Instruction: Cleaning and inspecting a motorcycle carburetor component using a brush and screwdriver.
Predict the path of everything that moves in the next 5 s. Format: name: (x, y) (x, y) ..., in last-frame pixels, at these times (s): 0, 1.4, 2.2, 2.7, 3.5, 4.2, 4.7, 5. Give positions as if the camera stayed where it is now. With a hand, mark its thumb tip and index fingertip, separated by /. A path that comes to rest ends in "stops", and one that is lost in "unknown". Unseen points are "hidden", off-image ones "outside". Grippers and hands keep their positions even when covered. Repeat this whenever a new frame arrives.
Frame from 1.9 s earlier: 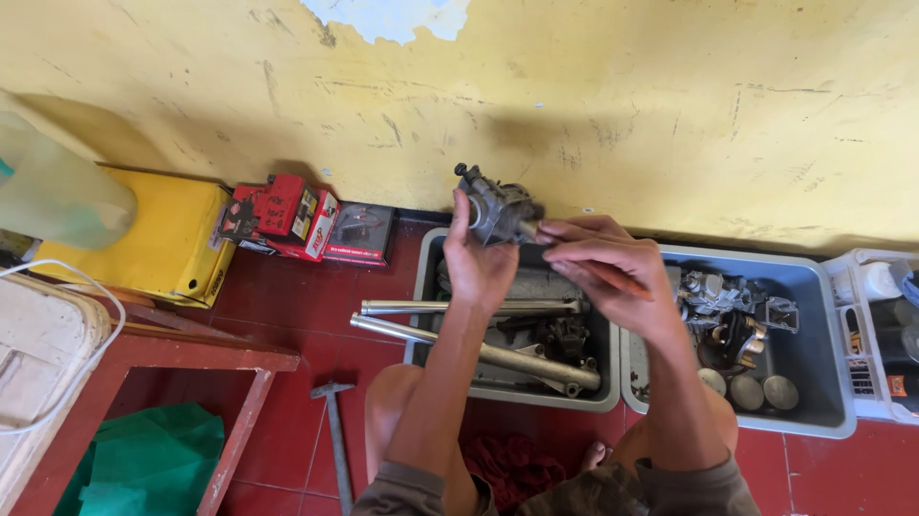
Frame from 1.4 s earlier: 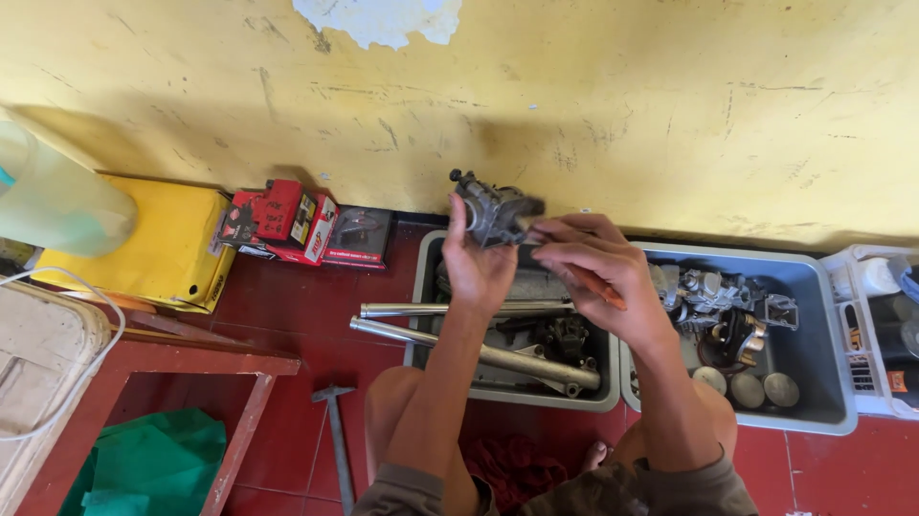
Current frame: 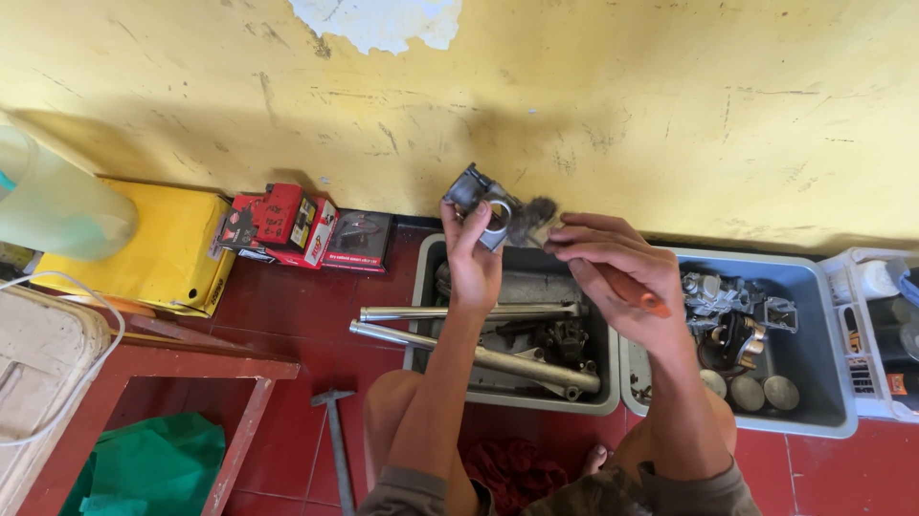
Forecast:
grey metal carburetor body: (484, 206) (506, 210) (488, 212) (503, 218) (458, 226) (434, 226) (454, 228) (455, 227)
orange-handled brush: (592, 261) (568, 258) (583, 274) (606, 268) (564, 268) (526, 280) (574, 262) (545, 281)
left hand: (487, 206)/(468, 193) (465, 204)/(471, 175) (459, 213)/(449, 170) (484, 227)/(476, 201) (411, 203)/(443, 198) (389, 226)/(451, 184) (406, 219)/(472, 184) (406, 223)/(473, 186)
right hand: (569, 259)/(556, 258) (563, 287)/(543, 252) (567, 280)/(553, 276) (577, 283)/(579, 273) (543, 262)/(533, 261) (510, 270)/(500, 270) (550, 249)/(545, 249) (524, 273)/(517, 277)

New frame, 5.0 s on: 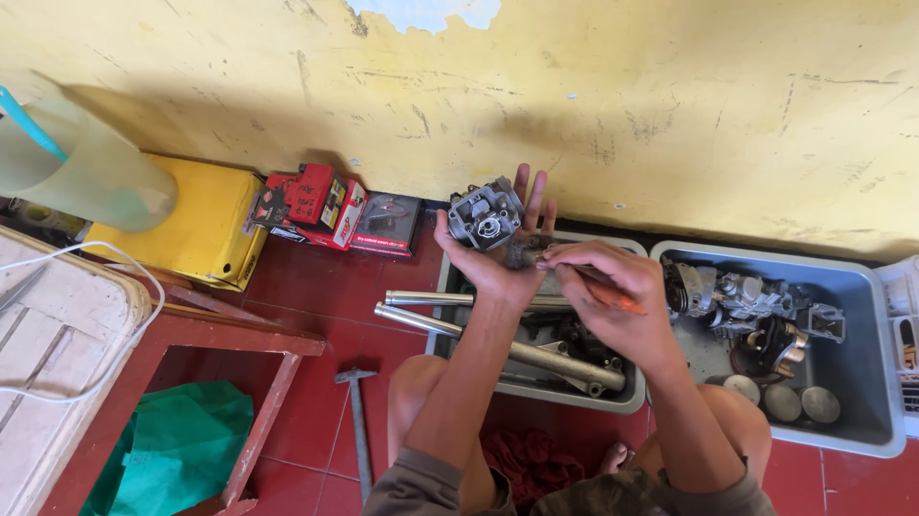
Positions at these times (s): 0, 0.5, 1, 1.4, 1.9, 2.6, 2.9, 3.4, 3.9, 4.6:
grey metal carburetor body: (485, 215) (487, 216) (526, 223) (544, 226) (573, 255) (505, 201) (513, 209) (513, 210) (501, 209) (483, 263)
orange-handled brush: (577, 275) (657, 261) (629, 256) (604, 268) (624, 251) (605, 271) (602, 293) (600, 296) hidden hidden
left hand: (436, 208)/(505, 174) (436, 209)/(504, 176) (491, 210)/(530, 179) (521, 262)/(534, 185) (595, 298)/(580, 247) (480, 228)/(500, 164) (475, 232)/(538, 174) (476, 231)/(539, 174) (468, 231)/(510, 171) (452, 253)/(480, 257)
right hand: (555, 266)/(547, 270) (629, 231)/(621, 229) (597, 234)/(580, 230) (558, 272)/(593, 214) (566, 254)/(576, 209) (553, 263)/(555, 223) (547, 267)/(539, 239) (558, 268)/(548, 252) (507, 297)/(508, 293) (540, 326)/(545, 332)

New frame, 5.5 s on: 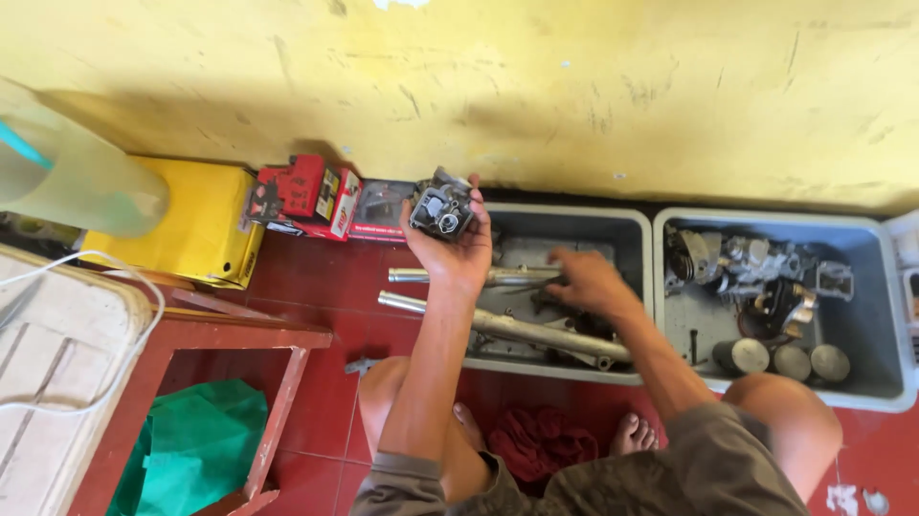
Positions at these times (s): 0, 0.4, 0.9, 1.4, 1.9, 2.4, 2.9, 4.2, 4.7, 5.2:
grey metal carburetor body: (442, 205) (461, 194) (464, 185) (462, 185) (465, 183) (463, 183) (462, 183) (443, 175) (449, 176) (456, 175)
black-handled screwdriver: hidden (668, 188) (612, 268) (607, 272) (603, 262) (600, 258) (567, 277) (583, 269) (583, 257) (588, 244)
left hand: (408, 195)/(453, 182) (427, 179)/(462, 166) (439, 173)/(473, 157) (434, 173)/(466, 156) (438, 172)/(470, 156) (439, 170)/(471, 153) (428, 174)/(459, 153) (406, 173)/(431, 144) (414, 167)/(441, 149) (428, 160)/(445, 161)
right hand: (552, 290)/(552, 263) (702, 196)/(720, 176) (632, 293)/(650, 270) (627, 298)/(634, 277) (619, 291)/(622, 266) (615, 283)/(624, 257) (561, 305)/(586, 297) (588, 289)/(611, 309) (612, 277)/(599, 283) (610, 262)/(601, 265)

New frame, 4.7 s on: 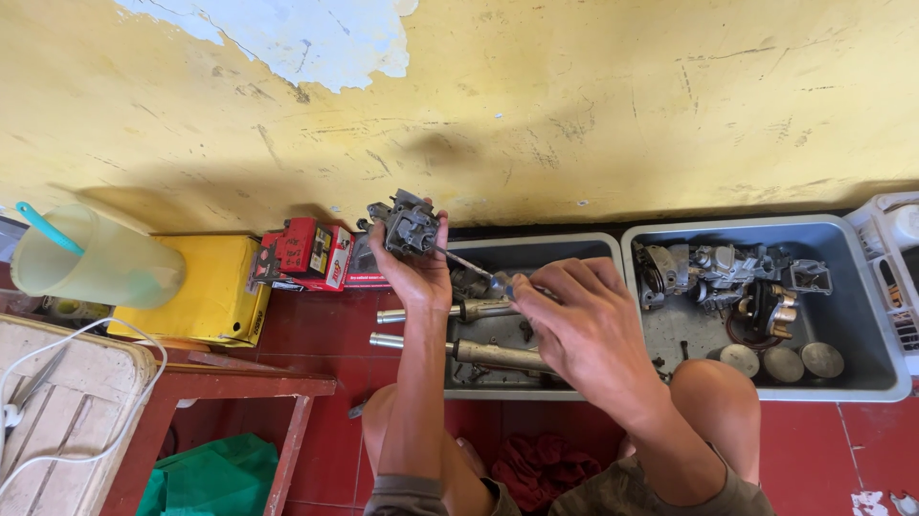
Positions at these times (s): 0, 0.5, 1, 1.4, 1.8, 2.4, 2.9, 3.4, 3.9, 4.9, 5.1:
grey metal carburetor body: (406, 225) (413, 223) (413, 223) (410, 222) (432, 228) (420, 228) (423, 230) (422, 232) (419, 233) (392, 230) (411, 223)
black-handled screwdriver: (501, 282) (514, 271) (515, 290) (503, 305) (525, 315) (520, 305) (524, 318) (528, 314) (530, 310) (583, 248) (543, 257)
left hand: (372, 222)/(399, 203) (385, 214)/(404, 213) (406, 209)/(394, 201) (412, 216)/(396, 199) (468, 223)/(422, 210) (449, 222)/(409, 212) (450, 228)/(420, 216) (446, 228)/(414, 216) (442, 231)/(408, 218) (351, 209)/(385, 209) (365, 202)/(385, 218)
right hand: (529, 297)/(516, 303) (537, 284)/(527, 288) (531, 313)/(515, 298) (520, 315)/(486, 309) (523, 304)/(531, 349) (515, 297)/(527, 350) (521, 304)/(537, 351) (521, 307)/(537, 348) (521, 303)/(541, 346) (580, 263)/(559, 265) (554, 289)/(556, 258)

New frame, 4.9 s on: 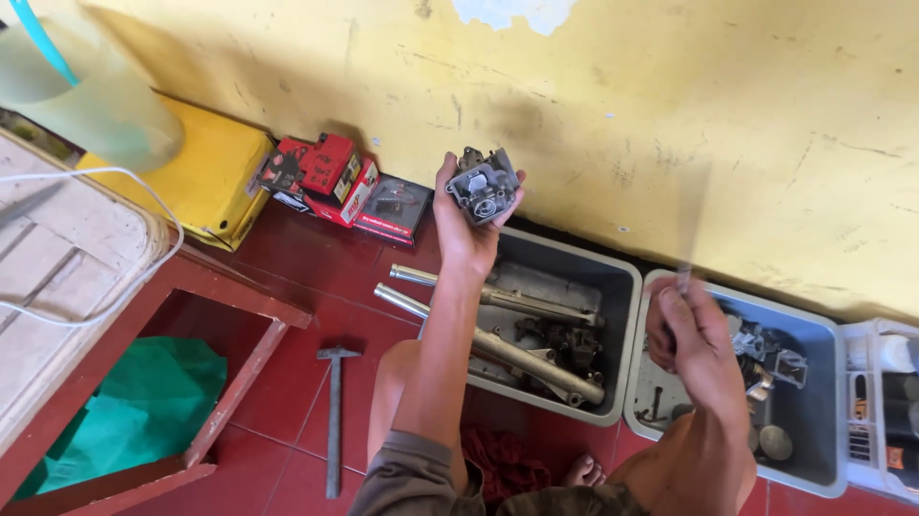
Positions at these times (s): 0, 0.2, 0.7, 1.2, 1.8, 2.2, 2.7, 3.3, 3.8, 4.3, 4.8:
grey metal carburetor body: (482, 188) (497, 187) (467, 179) (497, 179) (510, 181) (516, 185) (520, 184) (523, 185) stops
black-handled screwdriver: (684, 278) (635, 272) (638, 275) (677, 306) (626, 303) (611, 292) (620, 276) (582, 295) (576, 295) (580, 290) (586, 286)
left hand: (454, 149)/(479, 163) (466, 148)/(467, 171) (420, 164)/(431, 173) (453, 169)/(483, 168) (474, 164)/(501, 166) (481, 167)/(509, 170) (487, 160)/(509, 169) (491, 165)/(516, 168) (493, 164)/(520, 170) (494, 168)/(521, 172) (498, 171)/(525, 180)
right hand: (674, 291)/(649, 285) (632, 307)/(650, 277) (637, 318)/(639, 291) (680, 340)/(732, 327) (623, 329)/(663, 326) (600, 315)/(639, 311) (610, 300)/(638, 295) (565, 336)/(584, 325) (567, 336)/(580, 327) (569, 324)/(581, 320) (566, 323)/(591, 307)

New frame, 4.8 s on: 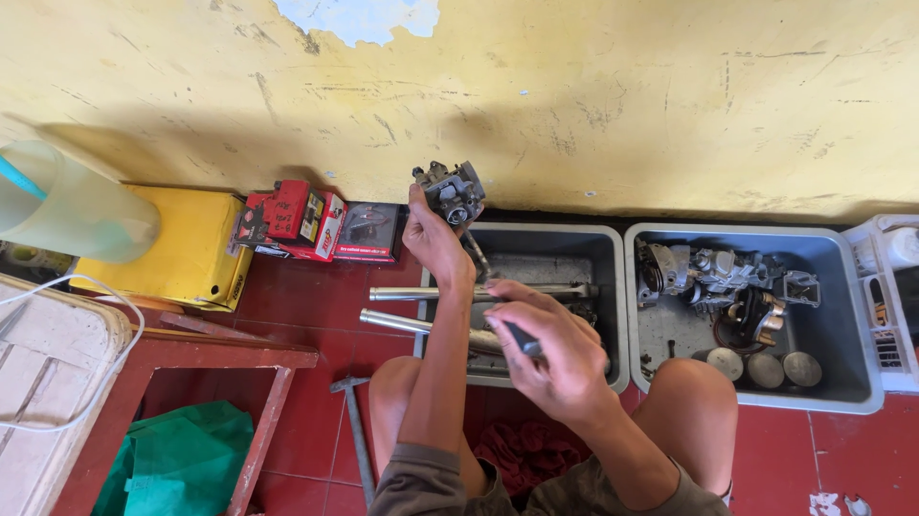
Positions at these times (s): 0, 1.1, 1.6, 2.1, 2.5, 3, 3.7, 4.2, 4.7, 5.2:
grey metal carburetor body: (451, 195) (453, 196) (444, 188) (471, 204) (461, 218) (455, 216) (429, 224) (434, 220) (437, 219) (445, 216)
black-handled screwdriver: (492, 287) (507, 277) (525, 275) (555, 276) (551, 275) (570, 258) (560, 253) (570, 272) (567, 277) (586, 273)
left hand: (414, 187)/(446, 187) (424, 188)/(439, 186) (434, 181)/(421, 189) (470, 193)/(468, 186) (471, 207)/(451, 209) (496, 217)/(457, 215) (462, 213)/(436, 219) (468, 209)/(438, 200) (473, 212)/(445, 202) (481, 203)/(448, 197)
right hand: (487, 325)/(496, 308) (507, 305)/(508, 298) (532, 304)/(526, 274) (569, 285)/(549, 274) (554, 288)/(541, 262) (576, 256)/(559, 263) (553, 269)/(553, 247) (586, 284)/(564, 270) (571, 290)/(564, 296) (576, 278)/(601, 294)

